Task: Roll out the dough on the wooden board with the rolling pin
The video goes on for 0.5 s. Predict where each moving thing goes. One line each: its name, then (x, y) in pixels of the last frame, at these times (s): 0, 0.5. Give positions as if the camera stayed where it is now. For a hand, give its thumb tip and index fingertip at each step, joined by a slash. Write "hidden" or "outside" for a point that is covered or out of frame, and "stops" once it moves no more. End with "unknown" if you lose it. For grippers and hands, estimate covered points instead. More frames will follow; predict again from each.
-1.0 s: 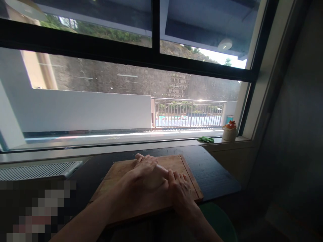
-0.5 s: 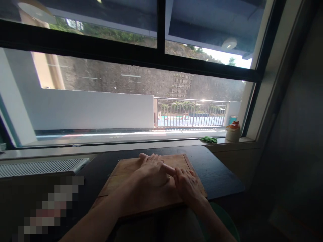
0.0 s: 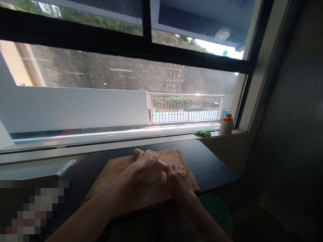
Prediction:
left hand: (156, 167)/(156, 161) (158, 160)/(157, 157)

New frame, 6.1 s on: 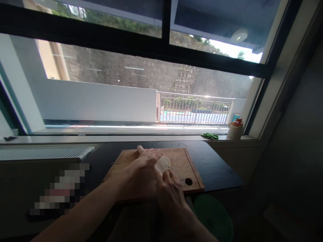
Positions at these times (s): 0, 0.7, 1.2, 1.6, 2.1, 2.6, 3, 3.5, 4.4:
wooden rolling pin: (152, 164) (152, 161) (151, 162) (151, 160) (149, 163) (149, 160) (147, 161) (142, 164) (142, 165)
right hand: (162, 182)/(155, 167) (171, 170)/(169, 164) (169, 173)/(167, 169) (170, 169)/(169, 167) (169, 171)/(168, 169) (172, 165)/(171, 167) (165, 159)/(166, 163) (166, 153)/(167, 154) (167, 155)/(167, 158)

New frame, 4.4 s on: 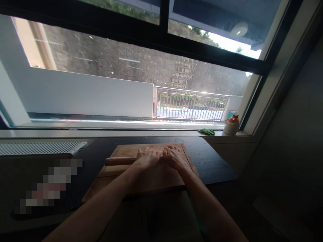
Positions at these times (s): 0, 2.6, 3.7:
right hand: (164, 150)/(164, 154) (170, 171)/(165, 167) (161, 142)/(165, 136)

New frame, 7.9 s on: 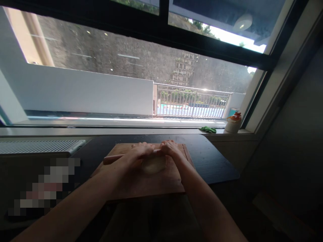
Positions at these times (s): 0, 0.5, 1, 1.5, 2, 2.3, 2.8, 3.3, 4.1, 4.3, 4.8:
right hand: (163, 146)/(163, 148) (167, 151)/(167, 151) (164, 148)/(165, 149) (164, 151)/(164, 152) (159, 148)/(161, 148) (158, 151)/(159, 151) (155, 146)/(158, 147) (157, 148)/(158, 151) (157, 149)/(159, 153) (157, 145)/(158, 149) (156, 148)/(158, 152)

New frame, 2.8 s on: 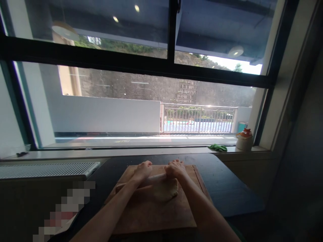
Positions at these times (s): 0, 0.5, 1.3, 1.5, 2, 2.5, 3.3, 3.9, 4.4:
left hand: (151, 166)/(154, 165) (155, 171)/(156, 170) (155, 173)/(155, 171) (154, 168)/(154, 169) (155, 171)/(154, 174) (155, 165)/(152, 167) (155, 177)/(155, 177) (155, 171)/(153, 173) (156, 165)/(153, 168)
right hand: (166, 168)/(169, 168) (168, 170)/(169, 172) (169, 171)/(170, 175) (168, 166)/(169, 170) (168, 169)/(169, 174) unknown

